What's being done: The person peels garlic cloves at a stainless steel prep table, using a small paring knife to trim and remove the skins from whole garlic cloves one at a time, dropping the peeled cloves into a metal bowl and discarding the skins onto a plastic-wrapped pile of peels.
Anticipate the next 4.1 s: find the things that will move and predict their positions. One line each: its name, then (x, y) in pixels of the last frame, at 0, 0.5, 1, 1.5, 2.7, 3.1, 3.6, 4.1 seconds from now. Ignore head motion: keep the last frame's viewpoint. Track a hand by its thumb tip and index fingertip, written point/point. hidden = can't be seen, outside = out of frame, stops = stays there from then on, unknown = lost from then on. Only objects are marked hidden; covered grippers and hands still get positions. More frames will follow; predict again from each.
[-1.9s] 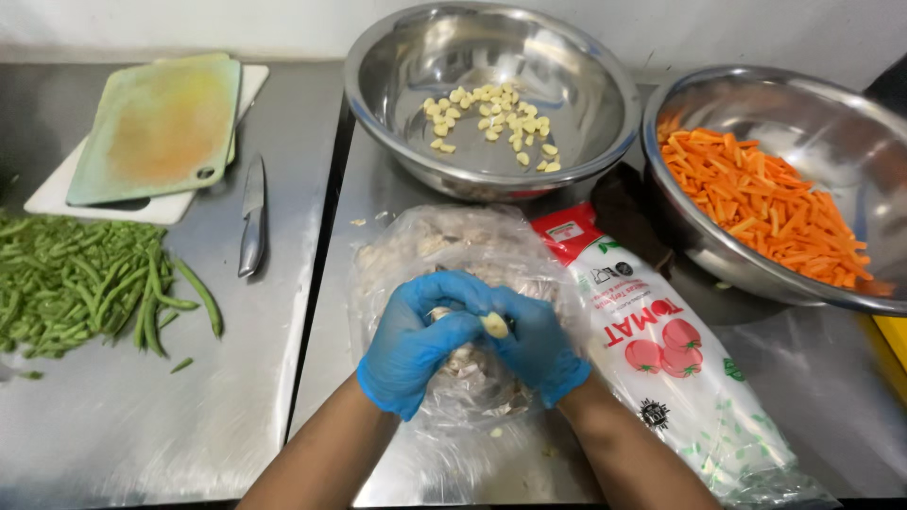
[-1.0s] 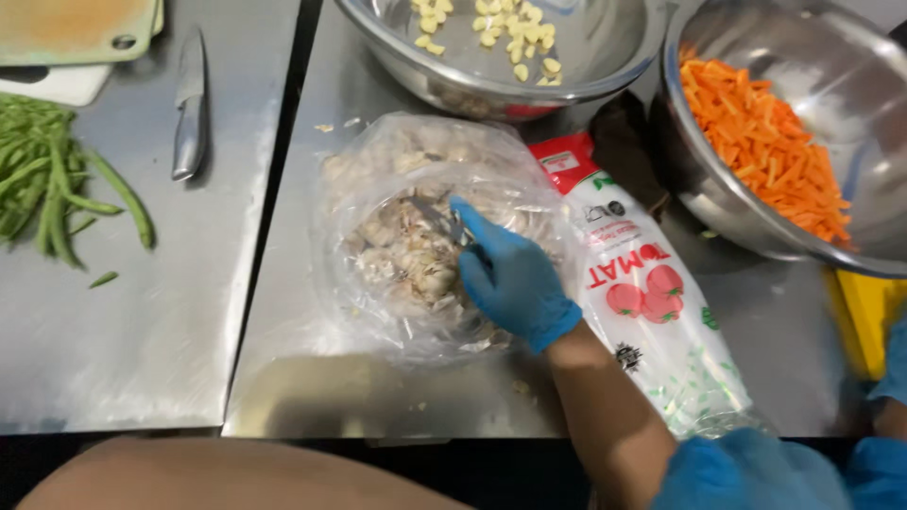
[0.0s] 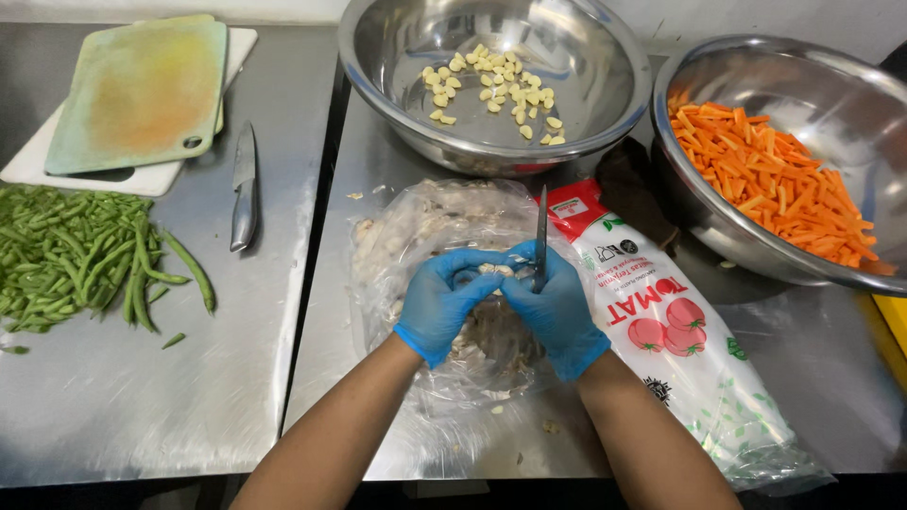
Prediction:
small paring knife: (541, 244) (556, 231) (558, 206) (513, 234) (534, 244) (535, 227) hidden hidden
garlic clove: (495, 271) (511, 251) (524, 226) (510, 225) hidden hidden hidden hidden
left hand: (495, 278)/(502, 260) (508, 258)/(515, 249) (507, 224)/(511, 214) (489, 227)/(494, 226) (540, 267)/(533, 279) (543, 243)/(532, 257) (559, 230)/(558, 218) (556, 209)/(552, 198)
right hand: (499, 279)/(504, 265) (517, 260)/(521, 253) (527, 231)/(523, 212) (526, 247)/(528, 205) (541, 251)/(541, 249) (543, 232)/(541, 239) unknown

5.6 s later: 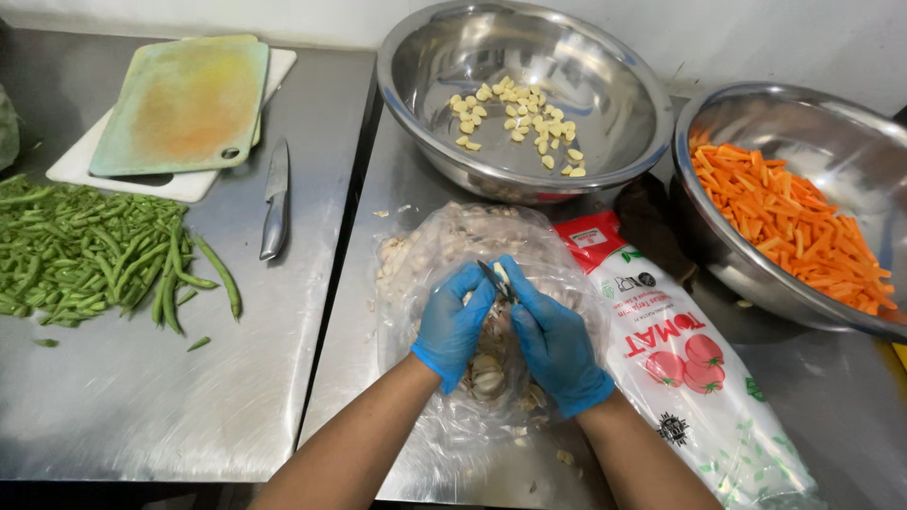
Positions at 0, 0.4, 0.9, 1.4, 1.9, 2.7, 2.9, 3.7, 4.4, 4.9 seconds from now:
small paring knife: (499, 283) (498, 287) (505, 294) (504, 303) (516, 293) (517, 316) (492, 311) (481, 326) (480, 336) (508, 325)
garlic clove: (499, 271) (499, 275) (497, 290) (497, 297) (497, 293) (487, 306) (477, 300) (469, 318) (468, 325) (495, 350)
left hand: (492, 284)/(502, 284) (493, 288)/(504, 283) (500, 303)/(507, 294) (499, 311)/(501, 295) (498, 307)/(507, 287) (479, 310)/(496, 292) (474, 311)/(479, 292) (467, 328)/(468, 323) (463, 335)/(469, 323) (482, 352)/(491, 332)
right hand: (516, 308)/(511, 262) (518, 312)/(513, 270) (520, 323)/(509, 280) (520, 332)/(508, 289) (524, 332)/(512, 292) (530, 322)/(509, 338) (507, 345)/(498, 302) (491, 359)/(488, 304) (485, 370)/(483, 315) (512, 356)/(497, 324)

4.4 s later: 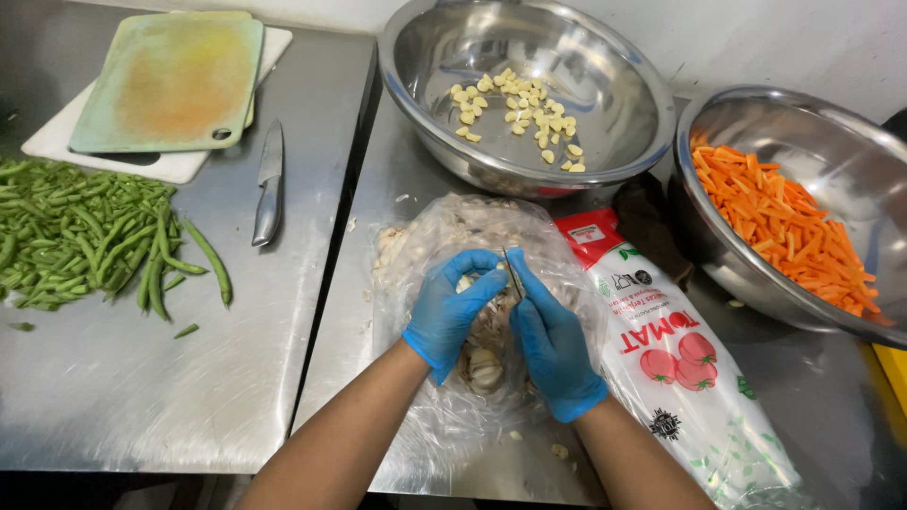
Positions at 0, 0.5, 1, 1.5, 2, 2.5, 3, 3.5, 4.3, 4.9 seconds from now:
small paring knife: (514, 279) (537, 273) (536, 271) (557, 279) (542, 285) (521, 305) (531, 284) (548, 275) (525, 278) (506, 312)
garlic clove: (503, 269) (527, 293) (526, 282) (513, 282) (510, 280) (519, 288) (525, 292) (517, 286) (516, 183) hidden
left hand: (499, 277)/(504, 268) (516, 293)/(522, 278) (519, 293)/(524, 281) (513, 288)/(517, 276) (511, 287)/(505, 269) (507, 294)/(518, 276) (513, 291)/(515, 278) (511, 284)/(515, 272) (520, 195)/(543, 149) (510, 323)/(520, 301)
right hand: (519, 309)/(517, 261) (541, 300)/(525, 274) (540, 301)/(532, 265) (556, 300)/(561, 253) (540, 312)/(541, 260) (533, 322)/(539, 269) (542, 309)/(531, 311) (560, 299)/(544, 305) (534, 301)/(527, 307) (527, 324)/(524, 275)

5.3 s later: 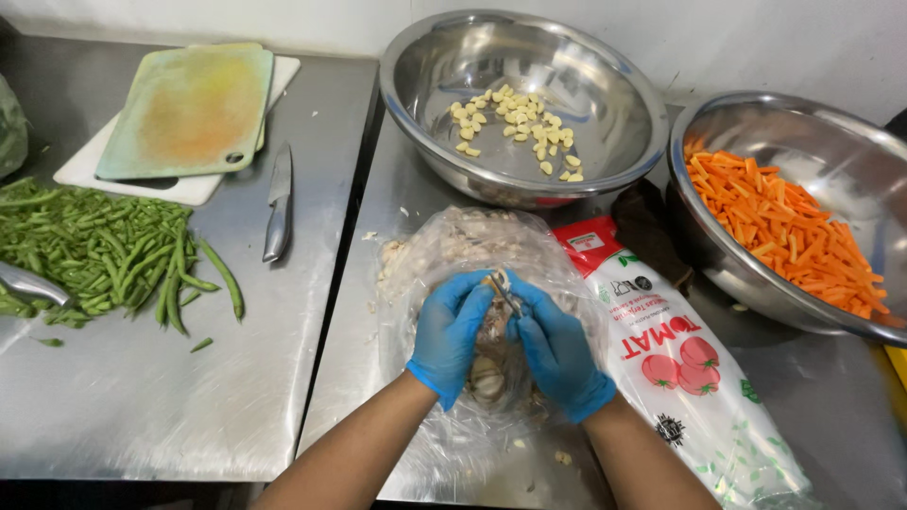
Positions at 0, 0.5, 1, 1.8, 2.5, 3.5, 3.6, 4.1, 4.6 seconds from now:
small paring knife: (506, 297) (495, 306) (491, 311) (497, 313) (498, 315) (528, 286) (542, 289) (546, 301) (557, 302)
garlic clove: (496, 280) (499, 297) (500, 305) (514, 313) (512, 311) (516, 309) stops
left hand: (488, 293)/(498, 281) (490, 309)/(504, 294) (498, 334)/(498, 323) (510, 332)/(517, 325) (504, 329)/(531, 309) (519, 323)/(518, 305) (509, 310)/(506, 291) (511, 310)/(520, 301) (483, 301)/(501, 298)
right hand: (520, 317)/(509, 281) (512, 321)/(507, 274) (509, 325)/(506, 281) (514, 321)/(513, 294) (513, 320)/(516, 292) (541, 300)/(527, 299) (550, 296)/(529, 299) (560, 298)/(527, 303) (574, 297)/(534, 299)

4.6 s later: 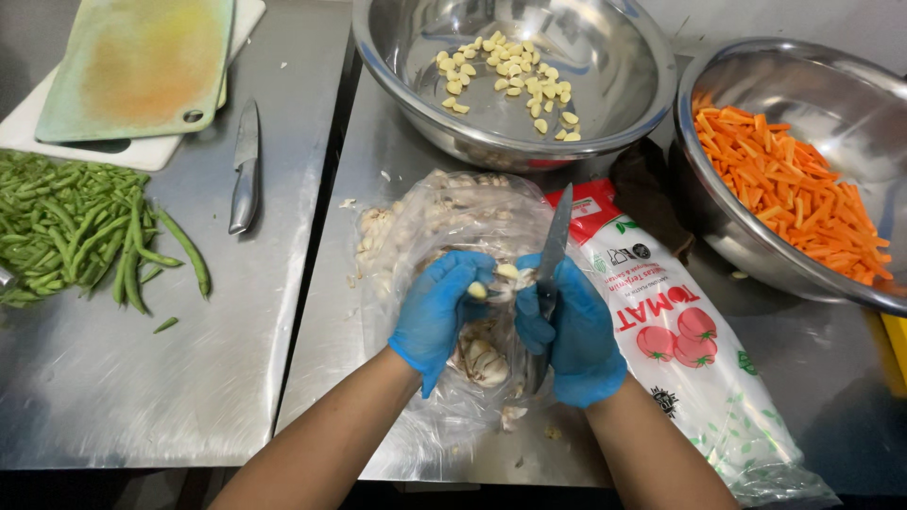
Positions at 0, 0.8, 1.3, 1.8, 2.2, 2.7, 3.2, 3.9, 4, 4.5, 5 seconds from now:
small paring knife: (550, 269) (556, 269) (487, 268) (488, 273) (488, 275) (497, 264) (509, 286) (521, 292) (519, 289) (489, 275) (486, 276)
garlic clove: (507, 272) (502, 283) (482, 264) (477, 256) (482, 267) (490, 268) (490, 271) (487, 276) (487, 274) (474, 274) (473, 279)
left hand: (472, 269)/(490, 265) (483, 273)/(493, 283) (480, 279)/(481, 270) (474, 276)/(478, 275) (479, 284)/(481, 286) (486, 285)/(486, 277) (478, 284)/(477, 270) (479, 277)/(483, 272) (477, 273)/(482, 271) (478, 282)/(472, 268) (480, 287)/(476, 271)
right hand: (568, 264)/(525, 267) (566, 260)/(536, 253) (503, 295)/(495, 252) (505, 299)/(503, 244) (504, 302)/(494, 256) (515, 295)/(496, 272) (518, 291)/(496, 290) (533, 283)/(510, 291) (531, 281)/(509, 295) (506, 301)/(502, 246) (502, 302)/(489, 261)

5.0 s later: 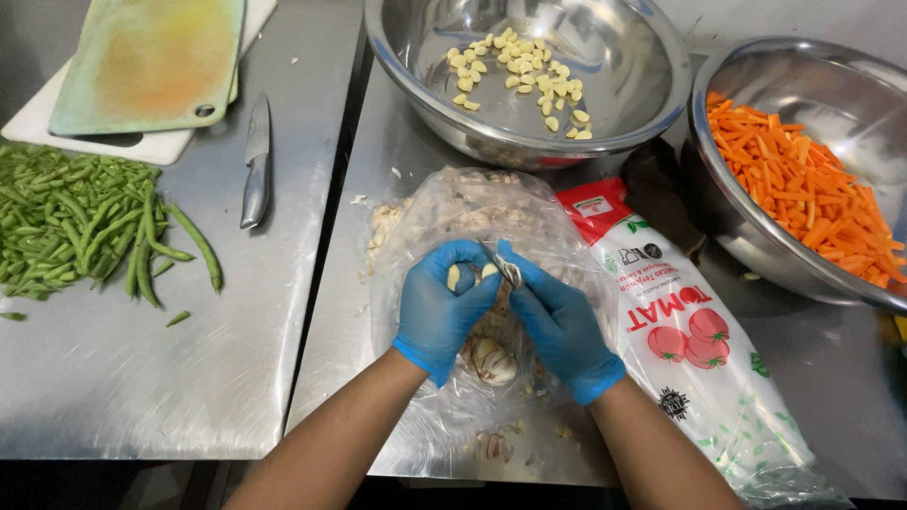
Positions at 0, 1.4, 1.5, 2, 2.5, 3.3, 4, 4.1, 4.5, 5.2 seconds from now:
small paring knife: (502, 268) (544, 284) (527, 277) (545, 286) (571, 261) (518, 274) (561, 226) (572, 223) (565, 241) (520, 290)
garlic clove: (489, 271) hidden hidden hidden (490, 242) (511, 270) hidden hidden hidden hidden
garlic bulb: (493, 361) (493, 361) (493, 361) (493, 361) (493, 361) (493, 361) (493, 361) (493, 361) (492, 372) (495, 323)
scrap of garlic skin: (495, 445) (495, 445) (499, 445) (523, 444) hidden hidden hidden hidden hidden hidden
left hand: (495, 279)/(492, 263) (635, 183)/(623, 161) (573, 460)/(562, 416) (529, 477)/(530, 458) (503, 239)/(516, 224) (503, 275)/(507, 251) unknown
right hand: (517, 295)/(505, 253) (515, 294)/(524, 258) (512, 302)/(514, 267) (549, 300)/(527, 271) (558, 283)/(544, 252) (530, 296)/(525, 248) (569, 262)/(553, 228) (575, 259)/(554, 226) (561, 275)/(549, 239) (506, 334)/(494, 306)

